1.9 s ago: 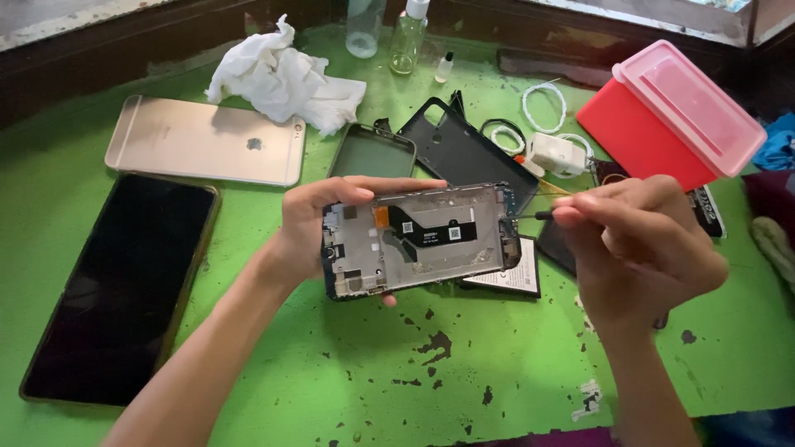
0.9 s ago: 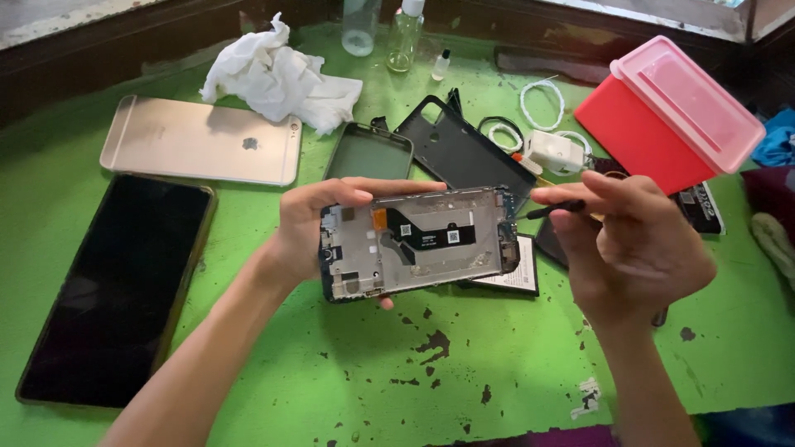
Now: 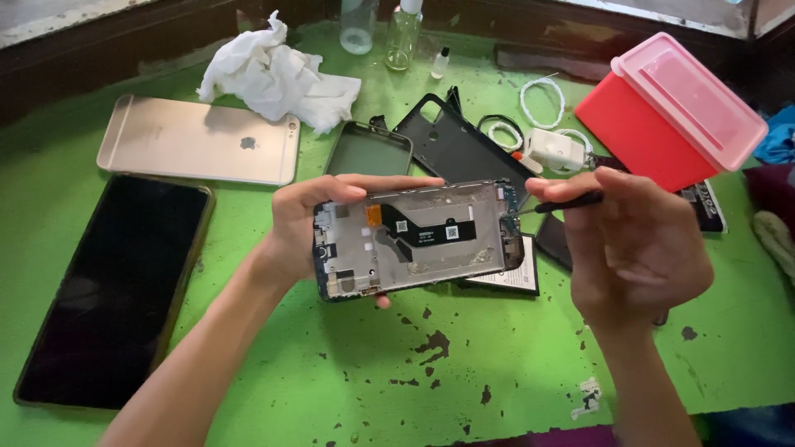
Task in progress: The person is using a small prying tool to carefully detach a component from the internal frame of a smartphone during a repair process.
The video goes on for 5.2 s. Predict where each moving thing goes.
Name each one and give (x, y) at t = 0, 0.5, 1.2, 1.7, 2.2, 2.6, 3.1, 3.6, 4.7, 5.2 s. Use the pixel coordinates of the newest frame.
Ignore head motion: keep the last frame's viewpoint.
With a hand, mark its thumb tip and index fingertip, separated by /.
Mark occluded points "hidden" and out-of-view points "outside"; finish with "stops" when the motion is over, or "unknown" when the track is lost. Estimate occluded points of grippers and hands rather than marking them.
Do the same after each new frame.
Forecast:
opened smartphone frame with flex cable: (416, 238) (417, 241) (417, 240) (419, 241) (420, 240) (420, 214) (422, 156) (431, 162) (430, 191) (428, 190)
small black-handled screwdriver: (556, 206) (555, 220) (558, 211) (558, 215) (563, 210) (565, 185) (528, 150) (517, 156) (523, 187) (557, 168)
left hand: (360, 190)/(438, 186) (358, 190)/(438, 188) (358, 191)/(436, 187) (359, 191)/(436, 189) (354, 191)/(428, 188) (358, 218)/(435, 157) (379, 219)/(427, 128) (371, 212)/(440, 136) (366, 218)/(446, 208) (361, 220)/(445, 210)
right hand: (571, 204)/(602, 177) (551, 222)/(594, 217) (563, 230)/(592, 201) (572, 207)/(591, 197) (586, 208)/(607, 183) (573, 193)/(596, 177) (539, 168)/(551, 158) (518, 174)/(516, 156) (543, 184)/(526, 118) (525, 190)/(512, 127)

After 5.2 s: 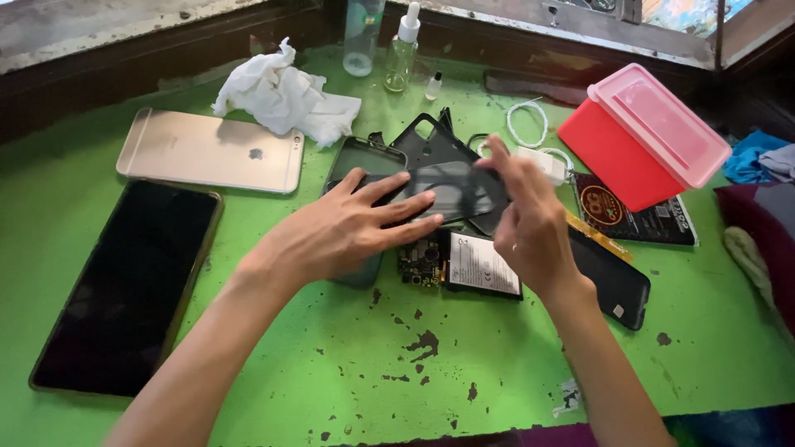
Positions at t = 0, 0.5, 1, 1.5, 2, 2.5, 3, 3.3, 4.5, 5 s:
opened smartphone frame with flex cable: (425, 199) (428, 187) (438, 254) (436, 308) (445, 301) (445, 298) (445, 283) (444, 276) (442, 274) (440, 271)
small black-handled screwdriver: (540, 181) (572, 163) (577, 198) (552, 217) (535, 192) (529, 223) (517, 253) (510, 253) (495, 248) (489, 257)
left hand: (362, 225)/(440, 217) (394, 218)/(407, 140) (382, 199)/(442, 187) (437, 230)/(465, 214) (440, 235)/(462, 207) (442, 236)/(457, 212) (437, 227)/(450, 202) (436, 226)/(451, 197) stops
right hand: (513, 200)/(500, 143) (528, 171)/(519, 162) (519, 212)/(516, 197) (497, 248)/(492, 233) (549, 196)/(509, 180) (521, 231)/(533, 222) (506, 258)/(520, 244) (495, 253)/(524, 238) (480, 246)/(502, 236) (481, 256)/(493, 249)

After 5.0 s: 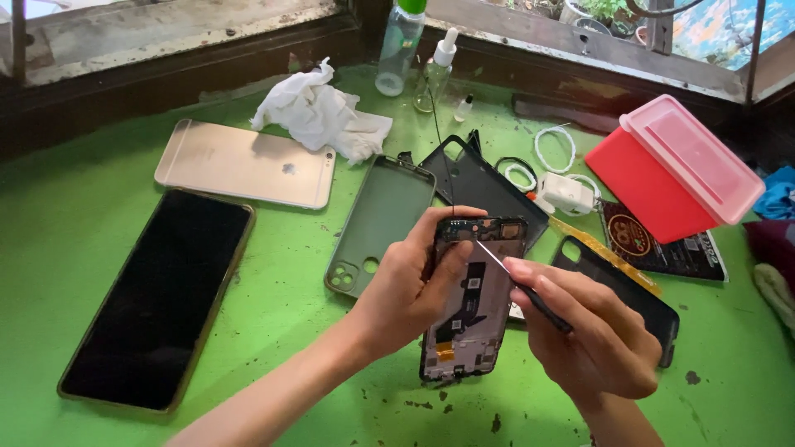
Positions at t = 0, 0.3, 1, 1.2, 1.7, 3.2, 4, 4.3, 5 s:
small black-handled screwdriver: (527, 289) (540, 289) (551, 273) (556, 270) (539, 290) (529, 318) (526, 325) (537, 325) (528, 327)
left hand: (468, 250)/(481, 222) (471, 255)/(488, 223) (457, 239)/(471, 201) (464, 246)/(475, 206) (465, 250)/(478, 213) (468, 266)/(486, 233) (471, 272)/(488, 238) stops
right hand: (517, 287)/(531, 282) (534, 295)/(560, 289) (542, 268)/(567, 264) (562, 271)/(586, 263) (545, 295)/(606, 304) (516, 344)/(571, 365) (517, 368)/(571, 376) (540, 349)/(596, 359) (520, 363)/(561, 377)

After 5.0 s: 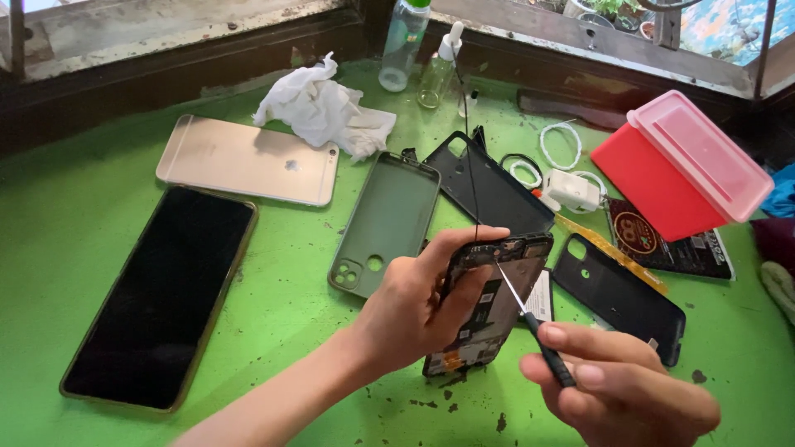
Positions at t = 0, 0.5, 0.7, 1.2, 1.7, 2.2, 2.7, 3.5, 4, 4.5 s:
small black-handled screwdriver: (537, 328) (546, 326) (540, 327) (552, 322) (564, 311) (545, 315) (540, 311) (542, 358) (541, 354) (543, 348)
left hand: (483, 275)/(499, 238) (482, 277)/(497, 240) (481, 276)/(498, 241) (480, 275)/(494, 239) (479, 271)/(492, 236) (475, 269)/(489, 233) (472, 269)/(488, 233) (483, 295)/(502, 254) stops
right hand: (528, 364)/(572, 379) (548, 377)/(596, 378) (534, 356)/(582, 389) (564, 353)/(606, 367) (589, 328)/(645, 345) (554, 339)/(595, 357) (554, 338)/(603, 354) (538, 399)/(576, 395) (540, 387)/(597, 400) (591, 408)/(586, 392)

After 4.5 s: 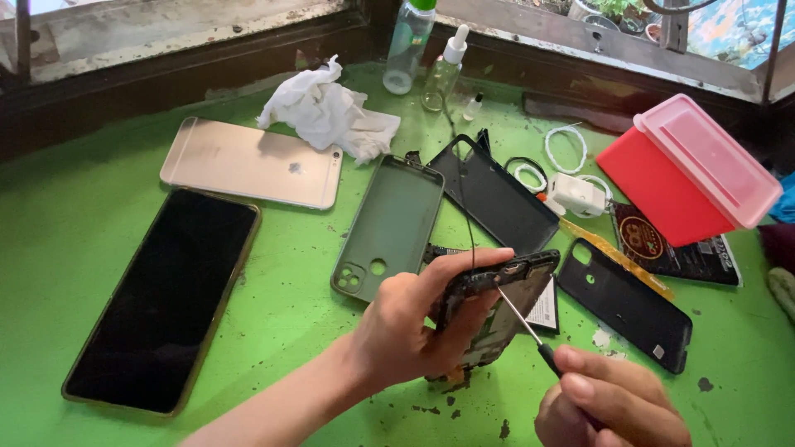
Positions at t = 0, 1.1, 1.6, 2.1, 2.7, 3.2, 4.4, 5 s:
opened smartphone frame with flex cable: (493, 312) (490, 313) (483, 315) (468, 325) (465, 332) (447, 354) (450, 361) (446, 362)
small black-handled screwdriver: (547, 354) (557, 352) (689, 340) hidden hidden hidden hidden hidden
left hand: (486, 298)/(501, 256) (491, 297)/(502, 256) (487, 274)/(496, 232) (489, 275)/(502, 249) (492, 279)/(506, 258) (500, 297)/(518, 289) (502, 303)/(524, 286) (501, 307)/(525, 288)
right hand: (595, 416)/(591, 400) (576, 410)/(591, 381) (711, 387)/(757, 367) (512, 266)/(522, 239) (509, 271)/(521, 250) (509, 296)/(520, 282) (524, 287)/(521, 282) (510, 296)/(520, 294)

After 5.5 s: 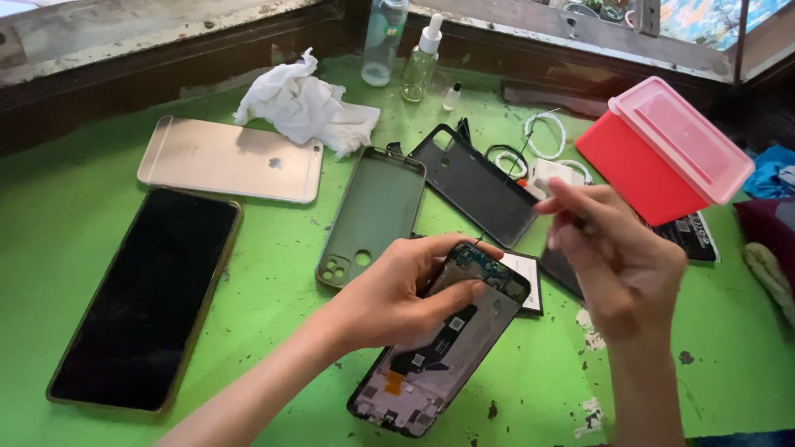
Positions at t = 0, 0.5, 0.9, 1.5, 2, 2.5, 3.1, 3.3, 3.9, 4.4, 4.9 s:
opened smartphone frame with flex cable: (439, 339) (449, 326) (449, 318) (447, 317) (448, 316) (454, 326) stops
small black-handled screwdriver: (562, 205) (604, 280) (545, 307) (541, 308) (537, 314) (547, 320) (546, 310) (545, 311) (550, 309) (538, 318) (548, 307)
left hand: (481, 286)/(505, 267) (481, 280)/(502, 250) (478, 270)/(494, 243) (479, 271)/(494, 244) (475, 272)/(489, 242) (484, 283)/(502, 255) (478, 276)/(492, 248) stops
right hand: (564, 227)/(559, 187) (602, 283)/(633, 267) (540, 314)/(579, 320) (536, 319)/(573, 326) (526, 323)/(566, 325) (536, 351)/(600, 341) (548, 330)/(584, 314) (541, 344)/(582, 331) (556, 319)/(583, 311) (530, 332)/(599, 349) (548, 352)/(561, 329)

